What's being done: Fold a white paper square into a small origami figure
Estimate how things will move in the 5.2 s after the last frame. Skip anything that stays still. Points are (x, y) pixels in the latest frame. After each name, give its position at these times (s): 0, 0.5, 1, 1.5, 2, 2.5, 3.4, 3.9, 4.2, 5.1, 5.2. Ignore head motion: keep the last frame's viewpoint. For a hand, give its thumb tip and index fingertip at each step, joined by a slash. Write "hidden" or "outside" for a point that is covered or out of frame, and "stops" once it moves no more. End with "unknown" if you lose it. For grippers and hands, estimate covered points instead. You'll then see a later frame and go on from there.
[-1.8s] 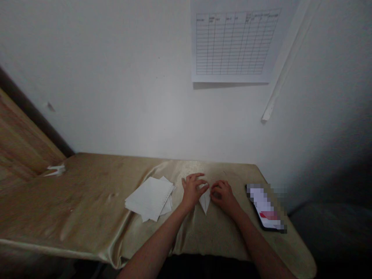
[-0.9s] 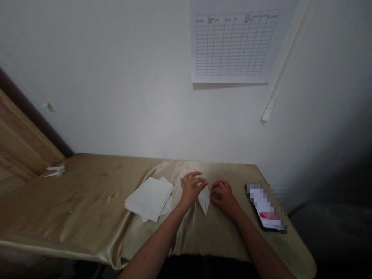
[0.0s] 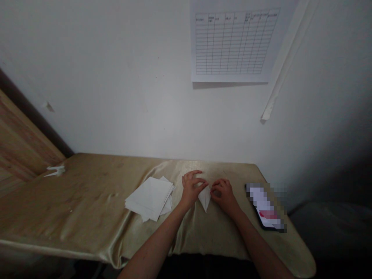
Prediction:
folded white origami paper: (205, 197) (208, 193) (211, 191) (211, 192) (209, 193) (209, 193) (209, 192) (209, 192) (210, 193) (210, 198) (210, 198)
left hand: (207, 184)/(207, 183) (204, 182)/(205, 179) (203, 190)/(206, 187) (205, 190)/(206, 188) (204, 191)/(204, 191) (204, 191)/(203, 191) (205, 192)/(203, 190) (205, 192)/(204, 191) (205, 192)/(203, 191) (208, 189)/(207, 189) (208, 188)/(207, 189)
right hand: (212, 192)/(211, 193) (215, 190)/(214, 190) (220, 189)/(218, 189) (218, 190)/(216, 190) (216, 190)/(215, 190) (215, 190)/(214, 190) (207, 196)/(212, 189) (209, 204)/(212, 189) (209, 205)/(212, 189) (214, 190)/(213, 190) (213, 190)/(213, 191)

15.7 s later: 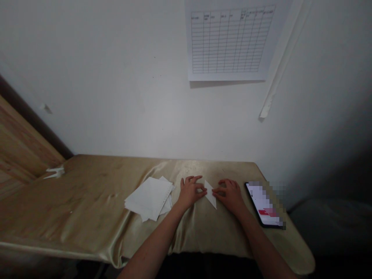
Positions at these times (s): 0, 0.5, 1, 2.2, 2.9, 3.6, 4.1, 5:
left hand: (206, 194)/(206, 190) (207, 195)/(207, 181) (208, 191)/(207, 180) (217, 204)/(205, 179) (210, 199)/(206, 186) (212, 204)/(207, 185) (209, 196)/(210, 182) (210, 199)/(211, 187)
right hand: (214, 193)/(214, 191) (215, 194)/(214, 191) (215, 193)/(214, 190) (217, 190)/(214, 189) (218, 194)/(215, 188) (220, 206)/(215, 188) (221, 196)/(218, 192) (219, 192)/(215, 185)

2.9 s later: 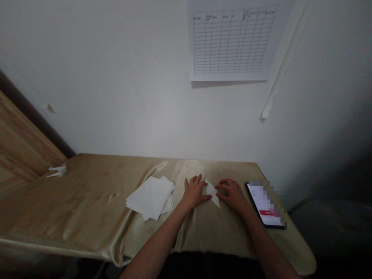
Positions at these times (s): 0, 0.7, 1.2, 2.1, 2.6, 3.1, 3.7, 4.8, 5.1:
left hand: (211, 198)/(207, 185) (213, 204)/(207, 184) (210, 195)/(210, 182) (211, 198)/(212, 187) (208, 195)/(208, 189) (208, 194)/(208, 189) stops
right hand: (219, 194)/(215, 188) (220, 205)/(216, 188) (222, 195)/(219, 192) (220, 192)/(216, 185) (215, 194)/(211, 191) (213, 195)/(211, 192) (213, 193)/(212, 192) (214, 189)/(214, 187) (215, 189)/(216, 189)

